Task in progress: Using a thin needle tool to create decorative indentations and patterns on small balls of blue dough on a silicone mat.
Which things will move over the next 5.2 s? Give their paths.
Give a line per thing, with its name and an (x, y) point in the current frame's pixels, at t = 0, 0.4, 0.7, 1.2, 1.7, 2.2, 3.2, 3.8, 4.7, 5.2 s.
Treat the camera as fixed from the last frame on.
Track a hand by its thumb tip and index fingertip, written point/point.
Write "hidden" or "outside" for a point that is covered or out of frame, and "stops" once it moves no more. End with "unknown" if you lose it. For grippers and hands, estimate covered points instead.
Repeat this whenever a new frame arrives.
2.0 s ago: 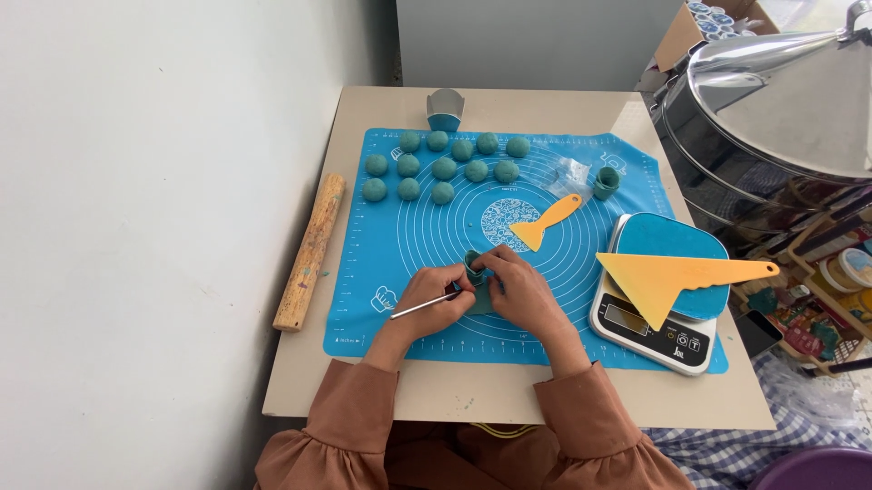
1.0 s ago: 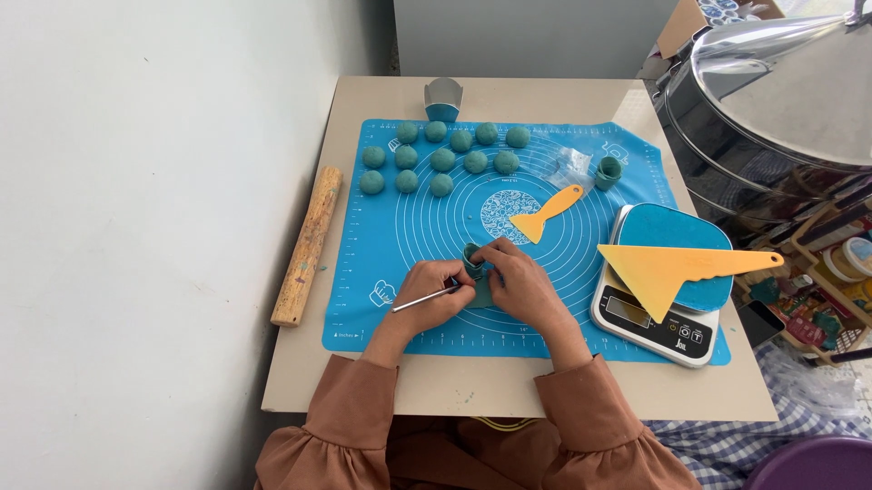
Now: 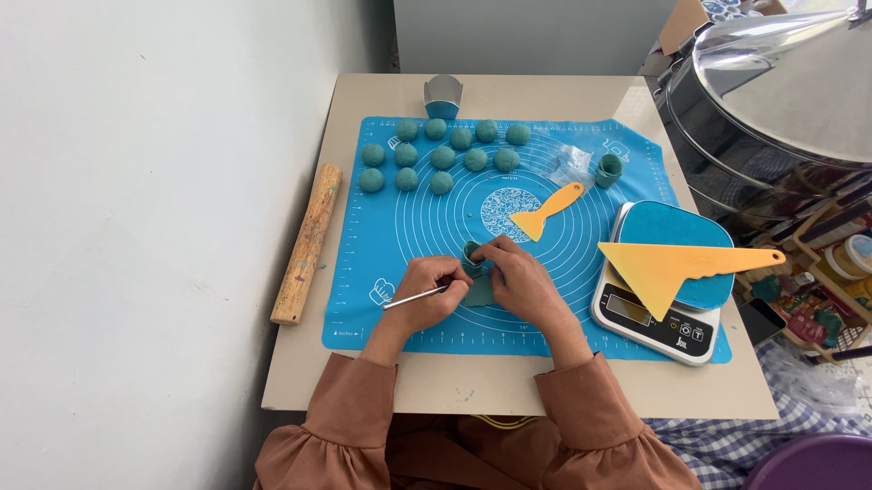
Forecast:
thin metal needle tool: (431, 293) (434, 295) (437, 294) (434, 294) (413, 292) (421, 231) (410, 250) stops
left hand: (459, 281)/(467, 292) (462, 280)/(463, 295) (463, 280)/(468, 296) (460, 278)/(460, 295) (449, 269)/(462, 277) (429, 240)/(416, 280) (464, 295)/(465, 294) (466, 307)/(474, 298) (466, 299)/(473, 295) (464, 262)/(445, 286)
right hand: (496, 271)/(472, 259) (496, 270)/(472, 258) (496, 270)/(472, 258) (495, 270)/(472, 259) (495, 271)/(473, 258) (482, 276)/(472, 260) (473, 271)/(472, 259) stops

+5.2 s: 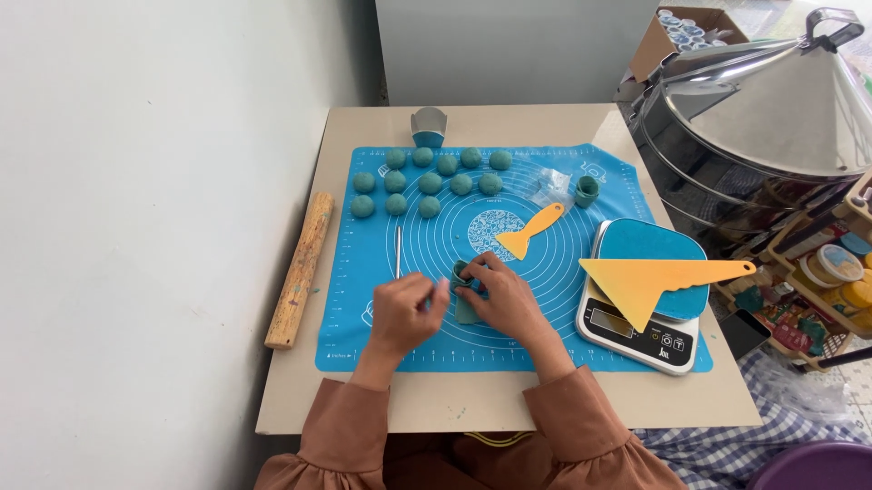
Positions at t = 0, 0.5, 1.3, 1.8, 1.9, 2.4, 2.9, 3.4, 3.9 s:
thin metal needle tool: (398, 272) (398, 272) (398, 272) (398, 285) (403, 277) (463, 304) (458, 307) (462, 317) (465, 327)
left hand: (451, 282)/(434, 307) (461, 325)/(467, 318) (417, 280)/(413, 275) (397, 289)/(394, 294) (402, 284)/(400, 289) (453, 308)/(453, 310) (441, 316)/(452, 314) (445, 326)/(455, 326) (444, 346)/(459, 327)
right hand: (462, 290)/(461, 278) (460, 290)/(461, 280) (461, 291)/(461, 278) (462, 294)/(460, 279) (462, 294)/(459, 278) (520, 280)/(507, 270) (525, 322)/(484, 291) (524, 324)/(493, 302) (525, 342)/(500, 309)

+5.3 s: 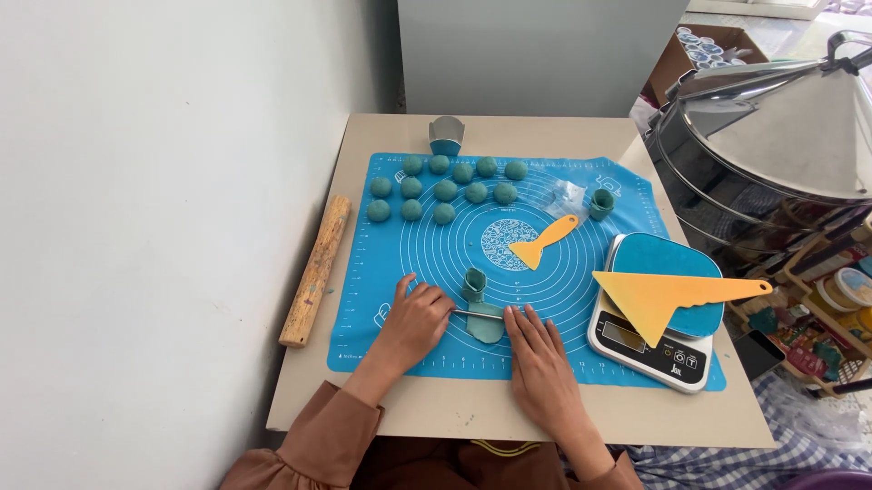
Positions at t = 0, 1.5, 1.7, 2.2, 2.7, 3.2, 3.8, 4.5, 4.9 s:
thin metal needle tool: (463, 313) (458, 329) (457, 336) (455, 346) (464, 337) (471, 319) (474, 331) (481, 338) (483, 337)
left hand: (447, 312)/(453, 308) (441, 346)/(454, 318) (440, 346)/(450, 329) (438, 353)/(447, 350) (446, 344)/(445, 345) (460, 335)/(465, 324) (470, 353)/(468, 338) (479, 363)/(477, 352) (480, 357)/(480, 352)
right hand: (517, 349)/(504, 309) (519, 361)/(496, 332) (520, 358)/(495, 341) (522, 363)/(491, 347) (536, 351)/(521, 315) (530, 311)/(491, 277) (524, 312)/(491, 287) (523, 311)/(491, 286) (530, 314)/(498, 287)

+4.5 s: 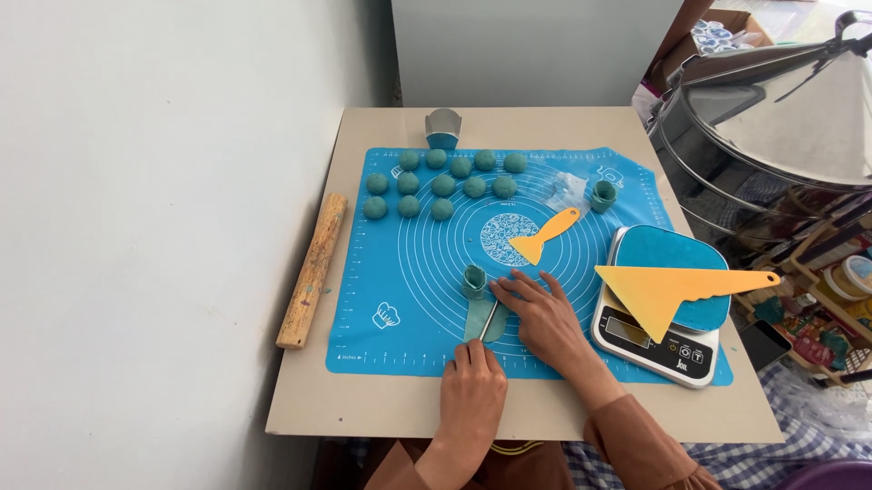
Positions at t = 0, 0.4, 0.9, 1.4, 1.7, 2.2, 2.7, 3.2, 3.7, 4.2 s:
thin metal needle tool: (481, 338) (484, 336) (487, 341) (488, 343) (488, 340) (487, 345) (494, 343) (496, 345) (505, 341) (508, 350)
left hand: (480, 362)/(477, 352) (481, 357)/(481, 352) (482, 359)/(485, 357) (488, 363)/(485, 351) (489, 366)/(484, 349) (485, 365)/(484, 348) (485, 372)/(488, 348) (487, 374)/(490, 349) (503, 377)/(501, 358) (504, 377)/(502, 355)
right hand: (524, 309)/(491, 283) (531, 312)/(498, 285) (533, 311)/(500, 285) (526, 314)/(496, 290) (526, 312)/(495, 287) (534, 310)/(501, 289) (536, 311)/(508, 291) (535, 319)/(505, 294) (545, 325)/(522, 299) (548, 328)/(518, 299)

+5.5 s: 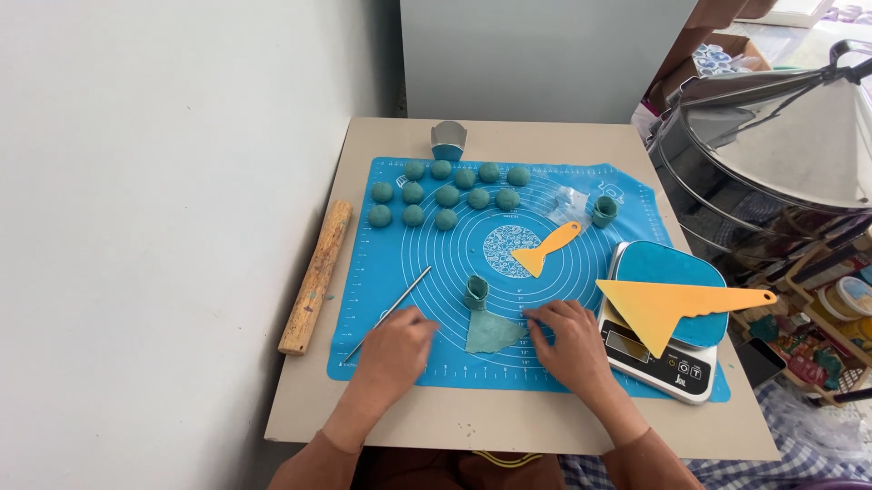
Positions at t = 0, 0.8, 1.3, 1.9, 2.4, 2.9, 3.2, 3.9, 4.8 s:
left hand: (424, 332)/(435, 330) (467, 340)/(466, 338) (477, 339)/(467, 336) (472, 337)/(466, 337) (462, 348)/(470, 340) (465, 348)/(474, 334) (469, 344)/(471, 340) (474, 334)/(478, 324) (465, 319)/(476, 315)
right hand: (532, 322)/(525, 316) (523, 335)/(524, 324) (494, 355)/(496, 339) (469, 351)/(474, 342) (465, 349)/(469, 342) (472, 339)/(475, 334) (500, 335)/(498, 328) (480, 334)/(483, 328) (481, 301)/(479, 290)

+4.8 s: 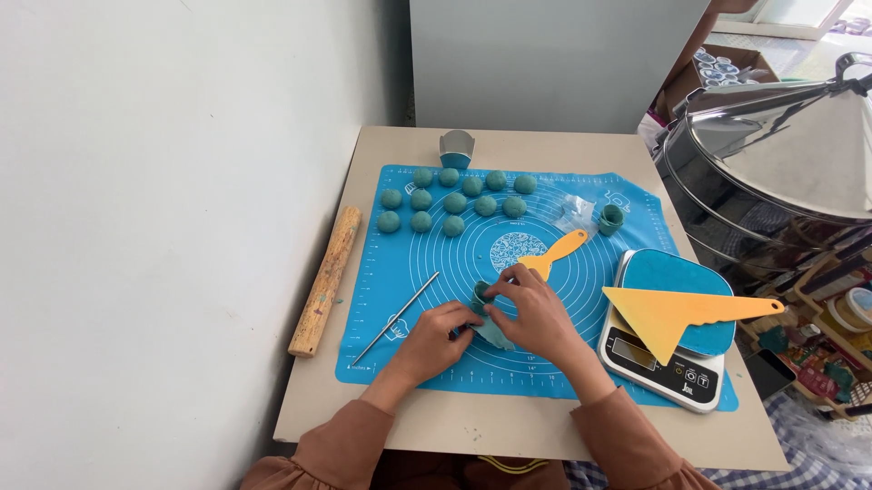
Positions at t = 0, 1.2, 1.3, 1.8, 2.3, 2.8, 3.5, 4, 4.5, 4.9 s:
left hand: (472, 326)/(483, 322) (458, 297)/(469, 269) (462, 295)/(472, 268) (470, 295)/(478, 289) (465, 292)/(480, 290) (465, 300)/(480, 293) (463, 301)/(482, 293) (462, 294)/(477, 292) (467, 306)/(479, 301) (472, 319)/(483, 302)
right hand: (488, 308)/(487, 298) (457, 321)/(480, 303) (455, 319)/(480, 304) (467, 318)/(479, 304) (482, 316)/(479, 305) (487, 307)/(483, 302) (477, 311)/(480, 302) (481, 314)/(480, 301) (489, 314)/(483, 301) (492, 317)/(483, 300)

